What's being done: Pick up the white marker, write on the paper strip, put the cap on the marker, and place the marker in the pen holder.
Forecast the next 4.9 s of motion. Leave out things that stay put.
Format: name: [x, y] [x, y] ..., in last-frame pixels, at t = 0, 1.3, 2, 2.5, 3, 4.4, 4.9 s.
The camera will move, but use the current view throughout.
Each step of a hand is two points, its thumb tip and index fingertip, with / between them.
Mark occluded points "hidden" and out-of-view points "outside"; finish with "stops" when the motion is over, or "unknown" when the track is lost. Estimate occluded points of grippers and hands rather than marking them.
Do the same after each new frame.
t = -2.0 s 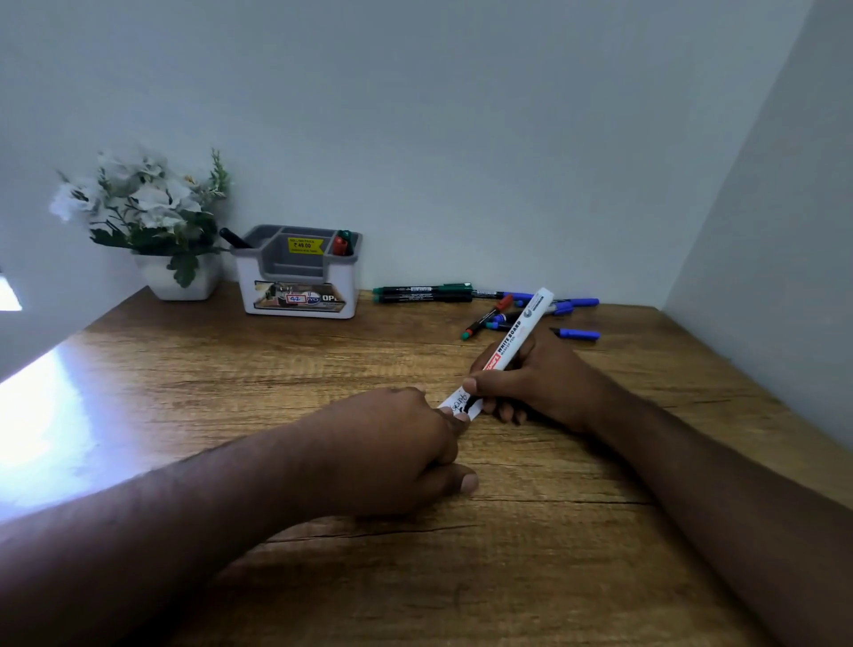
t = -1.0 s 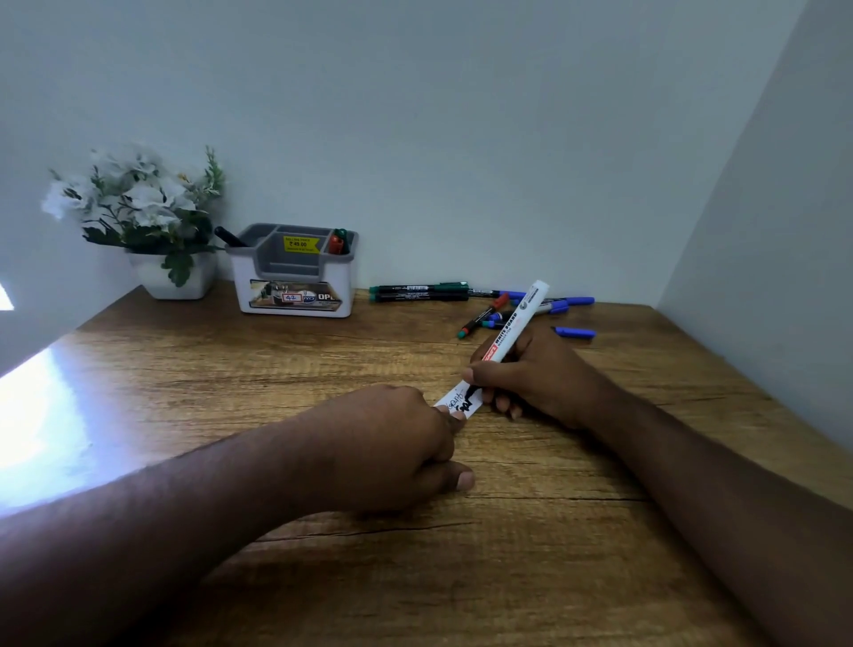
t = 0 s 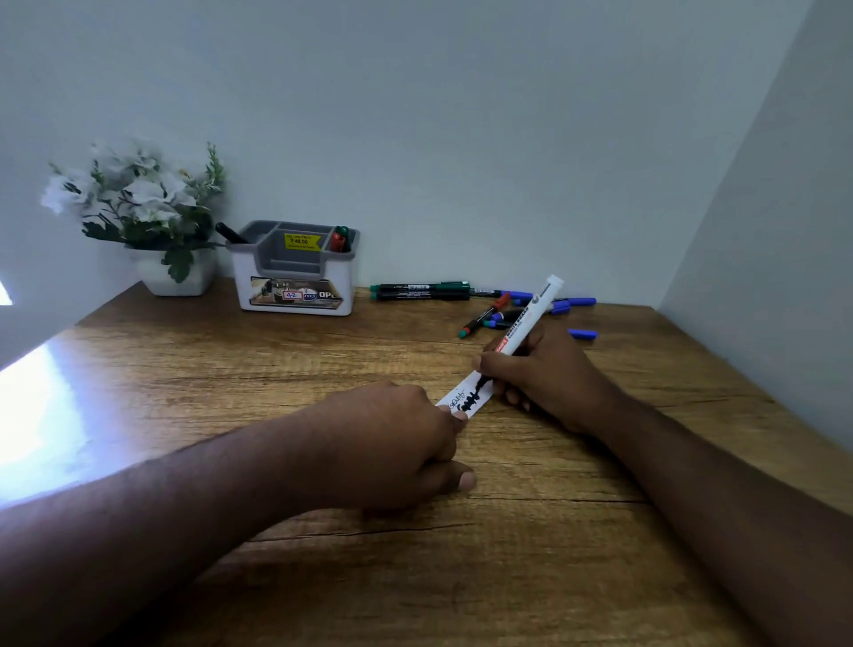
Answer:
white marker: [520, 330] [475, 339] [458, 322] [439, 320] [371, 246] [267, 220] [267, 220]
left hand: [480, 488]/[416, 475] [398, 303]/[419, 340] [389, 298]/[408, 333] [383, 303]/[385, 332] [315, 259]/[358, 272] [326, 304]/[338, 295] [389, 337]/[398, 325]
right hand: [475, 358]/[482, 373] [456, 342]/[438, 336] [432, 318]/[432, 324] [412, 320]/[408, 322] [322, 271]/[327, 271] [374, 224]/[367, 213] [436, 301]/[425, 296]

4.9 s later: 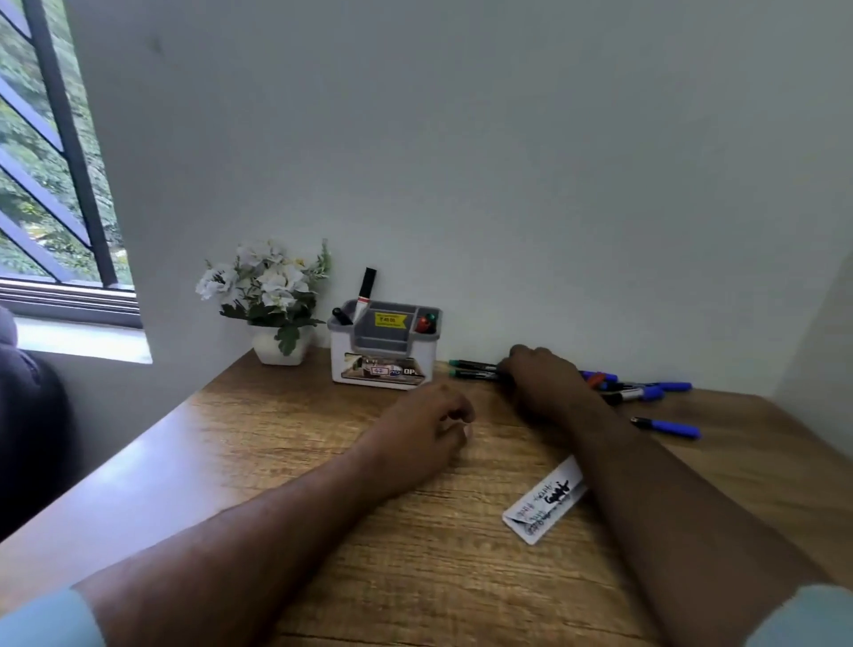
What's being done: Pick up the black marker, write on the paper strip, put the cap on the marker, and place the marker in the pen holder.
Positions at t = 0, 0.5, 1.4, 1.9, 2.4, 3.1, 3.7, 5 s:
black marker: [486, 376] [548, 380] [622, 418] [618, 424] [623, 421] [623, 419] [627, 416] [549, 378]
white paper strip: [557, 492] [557, 492] [571, 487] [563, 490] [566, 488] [572, 484] [570, 483] [520, 541]
slim black marker cap: hidden [484, 411] [545, 538] [543, 533] [543, 532] [544, 522] [546, 518] [519, 508]
left hand: [474, 423]/[483, 410] [511, 412]/[510, 372] [585, 555]/[558, 539] [583, 552]/[555, 538] [581, 548]/[550, 545] [578, 539]/[573, 515] [576, 534]/[554, 528] [535, 518]/[495, 548]
right hand: [516, 382]/[504, 374] [511, 382]/[509, 391] [579, 435]/[584, 451] [578, 445]/[578, 460] [582, 441]/[584, 455] [581, 438]/[584, 452] [586, 436]/[588, 451] [518, 370]/[516, 374]

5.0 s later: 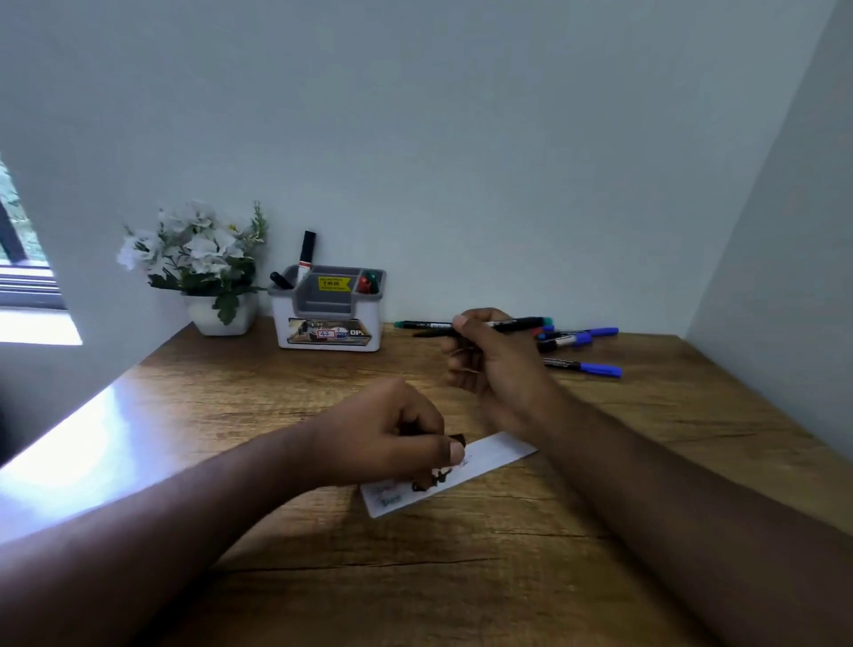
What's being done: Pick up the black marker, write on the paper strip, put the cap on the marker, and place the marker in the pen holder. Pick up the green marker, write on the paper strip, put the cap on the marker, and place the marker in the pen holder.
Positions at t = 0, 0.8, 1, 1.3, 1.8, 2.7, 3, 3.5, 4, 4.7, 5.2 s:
black marker: [485, 328] [450, 342] [458, 340] [453, 341] [435, 346] [337, 244] [301, 247] [286, 254] [300, 267] [300, 267] [278, 262]
white paper strip: [456, 471] [435, 477] stops
slim black marker cap: [450, 440] [369, 364] [369, 356] [367, 358] [374, 359] hidden hidden hidden hidden hidden hidden
left hand: [464, 447]/[430, 477] [393, 363]/[411, 352] [388, 355]/[405, 338] [388, 357]/[403, 338] [389, 363]/[388, 323] [336, 313]/[313, 276] [298, 327]/[304, 321] [310, 327]/[316, 319] [408, 340]/[413, 324] [405, 359]/[407, 343] [380, 350]/[385, 339]
right hand: [453, 321]/[452, 324] [435, 323]/[427, 339] [443, 318]/[435, 338] [427, 327]/[421, 341] [424, 336]/[422, 343] [326, 261]/[318, 265] [312, 246]/[314, 238] [327, 255]/[285, 215] [364, 284]/[366, 252] [332, 243]/[327, 224] [272, 228]/[269, 225]

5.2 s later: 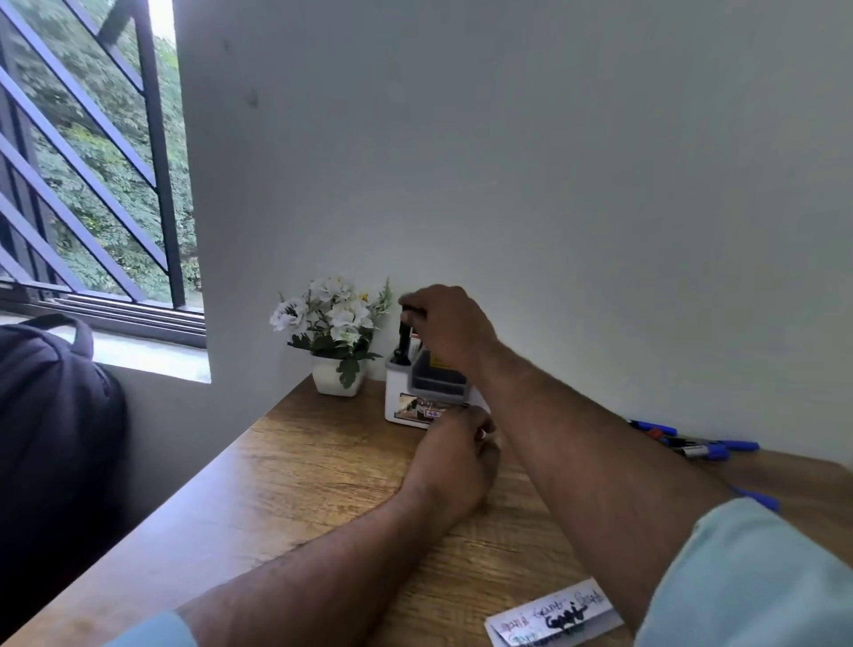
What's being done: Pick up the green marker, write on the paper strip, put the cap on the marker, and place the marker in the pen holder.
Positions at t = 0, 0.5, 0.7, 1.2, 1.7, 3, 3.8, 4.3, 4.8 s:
black marker: [404, 336] [425, 331] stops
green marker: [555, 415] [555, 415] [555, 415] [537, 421] [682, 472] [708, 463] [626, 471] stops
white paper strip: [566, 614] [566, 614] [566, 614] [566, 614] [662, 599] [574, 540] [547, 556] stops
green marker cap: hidden hidden hidden hidden [601, 455] [564, 452] [539, 436] [545, 437] [547, 439]
left hand: [498, 439]/[503, 427] [494, 436]/[499, 421] [501, 435]/[499, 417] [525, 459]/[522, 447] [637, 557]/[652, 533] [550, 445]/[563, 484] [524, 430]/[540, 456] [531, 429]/[547, 455] [532, 432]/[548, 455]
right hand: [407, 306]/[401, 301] [442, 302]/[438, 279] [514, 333]/[510, 329] [545, 409]/[538, 398] [631, 453]/[619, 455] [642, 437]/[651, 448] [576, 482]/[570, 503] stops

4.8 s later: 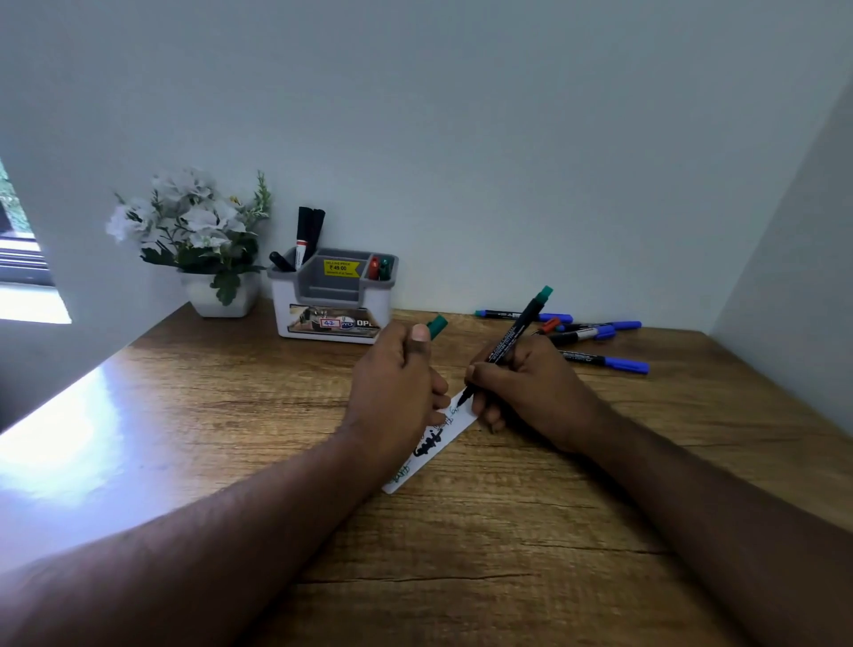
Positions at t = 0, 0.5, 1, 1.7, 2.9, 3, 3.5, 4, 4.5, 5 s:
green marker: [507, 344] [508, 341] [511, 339] [511, 342] [505, 322] [506, 324] [460, 258] [429, 201] [392, 261] [392, 261]
red marker: [548, 327] [548, 327] [548, 327] [548, 327] [548, 327] [548, 327] [548, 327] [548, 327] [534, 338] [526, 344]
white paper strip: [437, 438] [438, 434] [438, 434] [438, 436] [442, 435] [442, 435] [442, 435] [442, 435] [442, 435] [465, 375]
green marker cap: [435, 327] [436, 328] [437, 329] [438, 341] [451, 351] [452, 355] hidden hidden hidden hidden
left hand: [420, 322]/[436, 343] [422, 322]/[439, 345] [421, 323]/[437, 344] [424, 334]/[441, 338] [440, 334]/[464, 362] [443, 336]/[472, 363] [424, 341]/[432, 310] [417, 332]/[432, 323] [399, 333]/[392, 348] [462, 389]/[465, 368]
right hand: [471, 365]/[467, 385] [475, 364]/[473, 383] [478, 363]/[474, 379] [476, 362]/[471, 382] [455, 327]/[442, 368] [453, 327]/[436, 367] [471, 273]/[454, 201] [427, 189]/[448, 127] [413, 207]/[414, 194] [534, 344]/[506, 328]

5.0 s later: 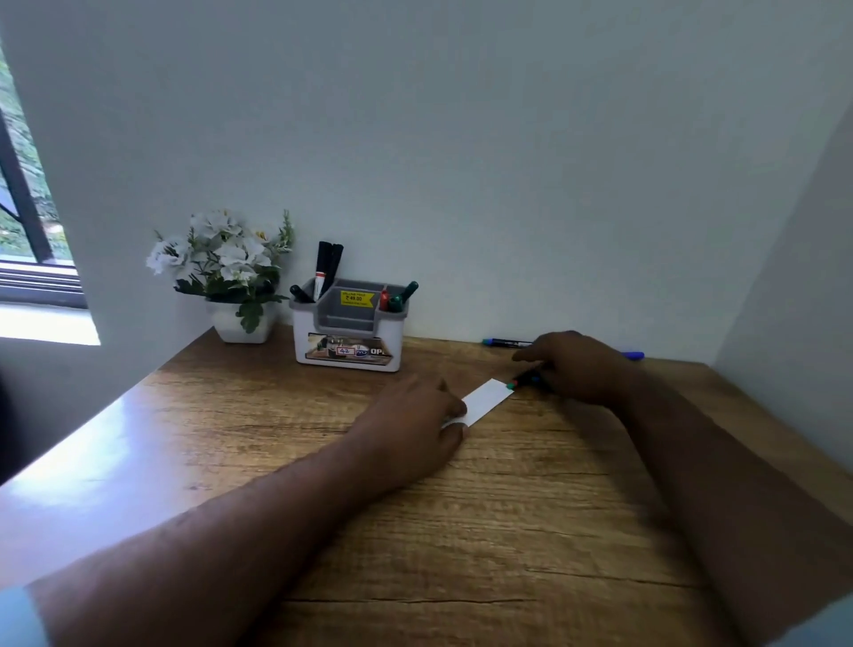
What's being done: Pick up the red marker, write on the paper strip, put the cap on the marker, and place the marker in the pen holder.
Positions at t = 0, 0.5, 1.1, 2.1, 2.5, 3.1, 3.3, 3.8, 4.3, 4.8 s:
red marker: [530, 376] [504, 332] [546, 351] [508, 362] stops
white paper strip: [473, 406] [432, 442] [432, 442] [457, 424] stops
red marker cap: hidden [478, 352] hidden [434, 432] stops
left hand: [470, 418]/[472, 396] [453, 361]/[446, 313] [451, 342]/[423, 399] [458, 430]/[435, 447] [459, 429]/[435, 440] [460, 428]/[441, 434] [462, 427]/[444, 432] [460, 429]/[444, 435] [458, 428]/[438, 430] [462, 428]/[444, 426]
right hand: [538, 374]/[511, 358] [504, 324]/[512, 316] [507, 326]/[480, 370] [463, 386]/[460, 398] [462, 392]/[458, 401] [464, 389]/[462, 399] [466, 388]/[463, 398] [469, 385]/[468, 396] [464, 388]/[464, 398] [470, 382]/[465, 394]

